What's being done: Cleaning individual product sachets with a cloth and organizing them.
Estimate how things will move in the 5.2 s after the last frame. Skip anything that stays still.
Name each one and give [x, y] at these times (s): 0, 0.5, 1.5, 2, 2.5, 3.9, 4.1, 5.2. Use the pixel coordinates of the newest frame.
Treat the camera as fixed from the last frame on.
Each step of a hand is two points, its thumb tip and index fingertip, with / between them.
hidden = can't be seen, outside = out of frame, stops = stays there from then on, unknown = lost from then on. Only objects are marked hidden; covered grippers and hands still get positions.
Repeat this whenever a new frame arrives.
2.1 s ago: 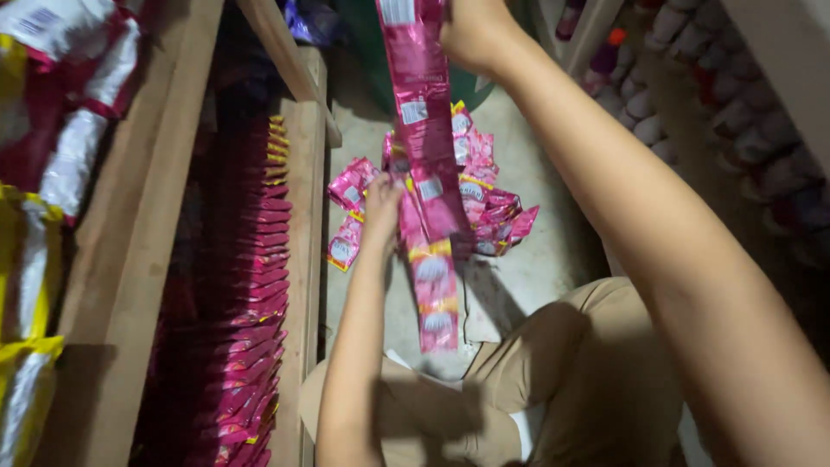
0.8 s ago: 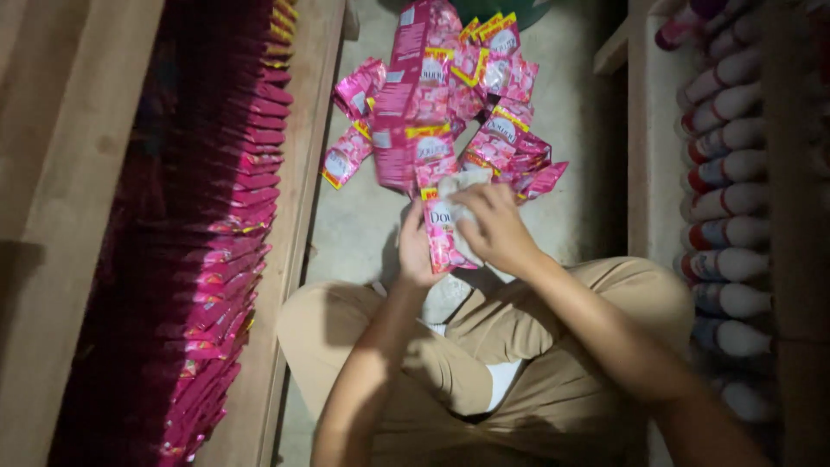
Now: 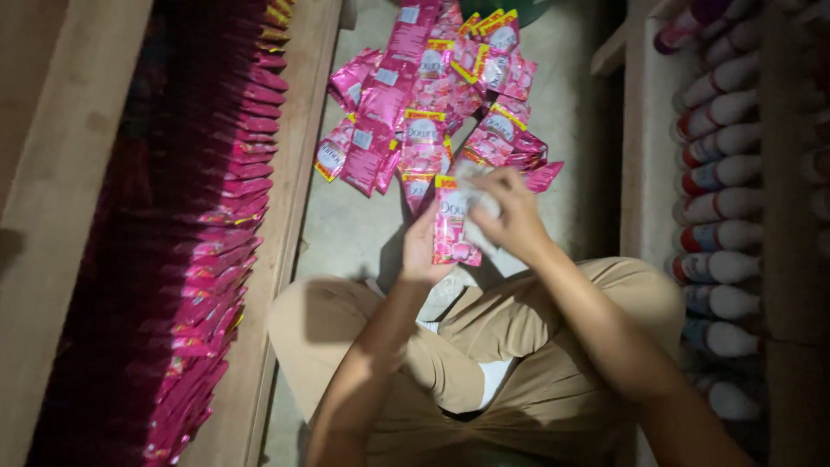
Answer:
long strip of pink Downy sachets: [423, 143] [415, 149] [418, 143] [411, 150] [413, 137] [432, 126] stops
white wiping cloth: [479, 208] [478, 233] [499, 234] [498, 205] [446, 197] [465, 215] [464, 212] [442, 209]
left hand: [428, 198]/[455, 192] [442, 217]/[449, 199] [449, 234]/[452, 212] [407, 192]/[441, 181] [390, 196]/[453, 178] [410, 190]/[459, 182] [412, 190]/[466, 183] [413, 188]/[456, 182]
right hand: [471, 213]/[470, 185] [469, 234]/[455, 214] [481, 208]/[474, 200] [495, 198]/[502, 180] [452, 213]/[445, 189] [455, 230]/[444, 210] [462, 213]/[456, 195] [447, 229]/[441, 204]

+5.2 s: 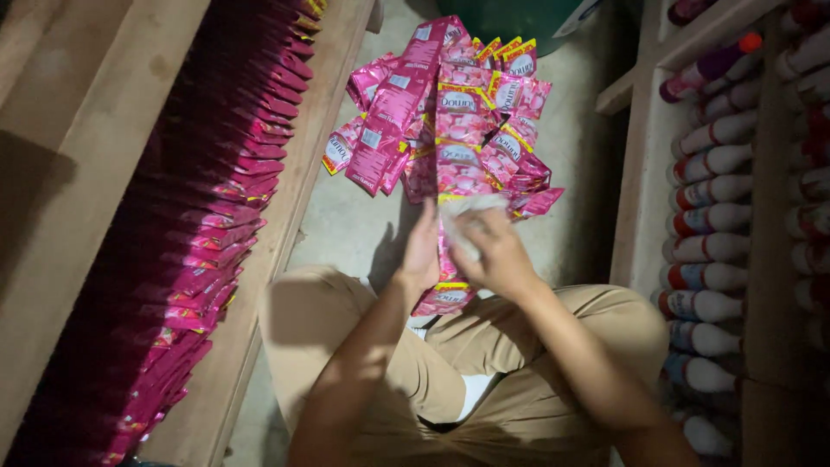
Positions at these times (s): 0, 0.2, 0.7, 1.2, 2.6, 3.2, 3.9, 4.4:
long strip of pink Downy sachets: [458, 145] [465, 161] [463, 171] [462, 179] [467, 187] [477, 196] [478, 208] [467, 213]
white wiping cloth: [467, 223] [487, 208] [501, 263] [526, 322] [467, 251] [496, 216] [469, 258] [501, 240]
left hand: [431, 200]/[472, 202] [426, 199]/[474, 202] [419, 194]/[468, 193] [412, 187]/[471, 189] [410, 195]/[470, 194] [425, 195]/[487, 201] [413, 195]/[475, 198] [400, 192]/[471, 189]
right hand: [460, 245]/[460, 219] [472, 223]/[470, 199] [485, 271]/[478, 252] [491, 305]/[479, 298] [461, 273]/[454, 258] [480, 237]/[476, 223] [467, 276]/[458, 262] [494, 246]/[490, 230]

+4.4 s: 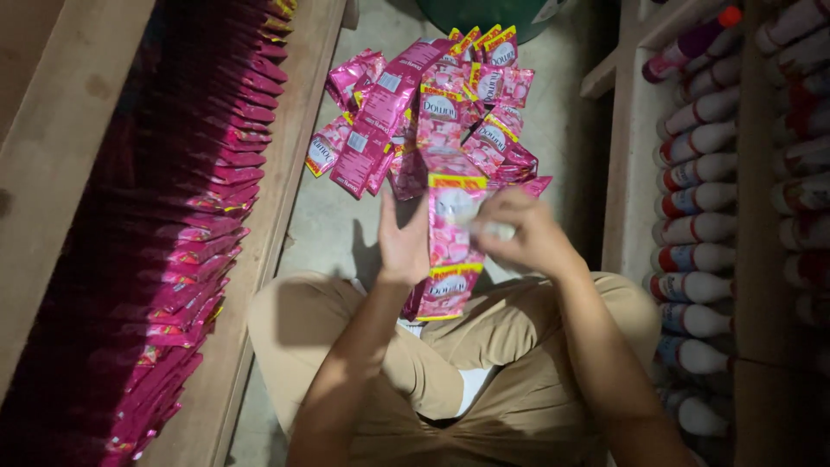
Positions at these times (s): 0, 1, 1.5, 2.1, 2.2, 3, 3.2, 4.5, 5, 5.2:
long strip of pink Downy sachets: [454, 205] [447, 209] [459, 208] [449, 227] [449, 236] [449, 235] [441, 217] [439, 222] [449, 209] [455, 228]
white wiping cloth: [490, 231] [502, 232] [496, 254] [512, 211] [474, 225] [473, 200] [451, 240] [507, 283] [452, 238] [484, 216]
left hand: [385, 189]/[458, 180] [373, 190]/[443, 172] [390, 188]/[452, 181] [390, 185]/[461, 182] [398, 188]/[451, 189] [387, 188]/[457, 190] [384, 187]/[454, 187] [374, 179]/[438, 171] [412, 186]/[462, 183] [412, 193]/[474, 197]
right hand: [483, 237]/[478, 222] [495, 237]/[487, 218] [480, 219]/[471, 209] [517, 189]/[516, 184] [472, 222]/[475, 203] [463, 214]/[461, 199] [447, 273]/[438, 262] [488, 264]/[481, 261] [455, 235]/[458, 221] [466, 203]/[474, 197]

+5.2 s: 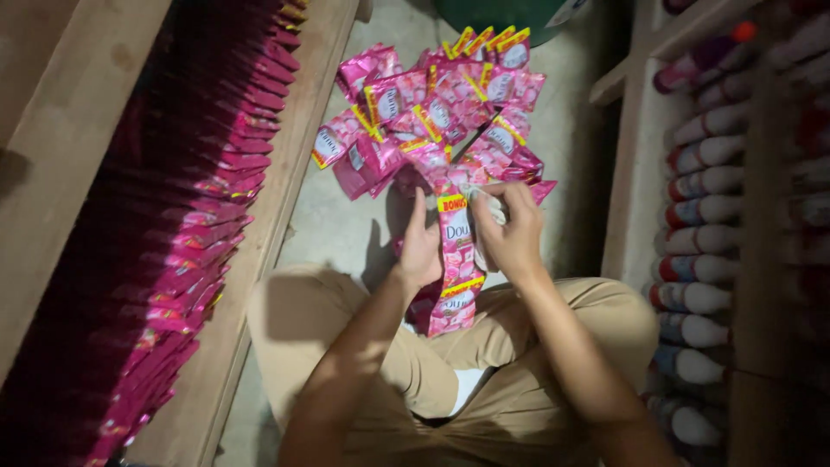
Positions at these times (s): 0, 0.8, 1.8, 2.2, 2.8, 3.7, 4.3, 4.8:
long strip of pink Downy sachets: [455, 231] [437, 215] [425, 235] [443, 230] [447, 236] [430, 227] [454, 232] [435, 217]
white wiping cloth: [486, 221] [442, 263] [526, 325] [467, 216] [465, 213] [465, 223] [496, 266] [524, 219]
left hand: [414, 193]/[476, 201] [402, 178]/[451, 170] [371, 173]/[425, 163] [414, 185]/[459, 181] [421, 192]/[466, 187] [386, 179]/[446, 167] [435, 205]/[467, 196] [411, 183]/[442, 167]
right hand: [468, 207]/[476, 201] [438, 285]/[437, 274] [490, 316]/[480, 312] [484, 213]/[488, 190] [456, 222]/[455, 196] [465, 256]/[458, 242] [481, 231]/[477, 218] [519, 204]/[517, 196]

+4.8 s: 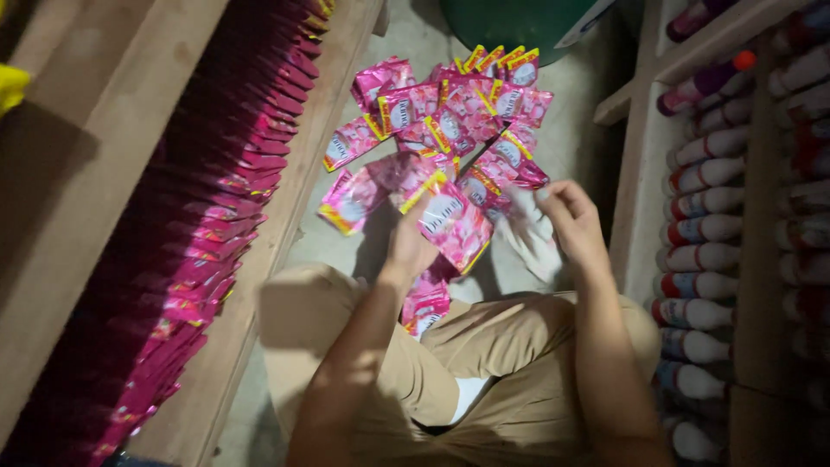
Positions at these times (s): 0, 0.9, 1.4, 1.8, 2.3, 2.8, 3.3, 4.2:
long strip of pink Downy sachets: [444, 227] [454, 230] [452, 236] [447, 244] [438, 227] [451, 248] [445, 243] [448, 242]
white wiping cloth: [529, 233] [485, 208] [506, 258] [522, 282] [464, 238] [478, 230] [483, 254] [475, 217]
left hand: [423, 193]/[452, 179] [425, 197]/[473, 195] [428, 199]/[471, 198] [415, 192]/[443, 195] [400, 191]/[473, 192] [419, 200]/[469, 186] [428, 198]/[463, 181] [418, 194]/[469, 188]
right hand: [526, 219]/[524, 211] [481, 219]/[482, 197] [489, 234]/[490, 204] [504, 266]/[498, 254] [440, 265]/[446, 252] [460, 229]/[468, 219] [466, 235]/[469, 211] [459, 228]/[462, 214]

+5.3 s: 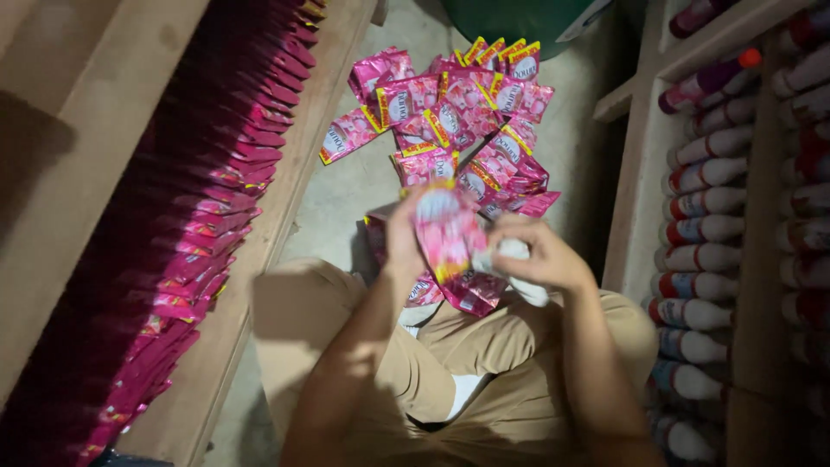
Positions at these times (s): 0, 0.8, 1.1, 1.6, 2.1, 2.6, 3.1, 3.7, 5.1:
white wiping cloth: [515, 269] [465, 237] [481, 221] [487, 263] [500, 243] [464, 217] [487, 226] [482, 213] hidden
left hand: [423, 189]/[453, 186] [428, 198]/[477, 193] [432, 199]/[474, 190] [443, 207]/[468, 200] [440, 204]/[456, 183] [436, 209]/[471, 202] [431, 198]/[480, 200] [412, 194]/[469, 190] [403, 202]/[410, 194]
right hand: [494, 257]/[492, 246] [445, 250]/[450, 239] [465, 230]/[473, 220] [472, 235]/[474, 222] [496, 214]/[501, 197] [457, 232]/[461, 217] [476, 225]/[473, 205] [468, 227]/[480, 201] unknown

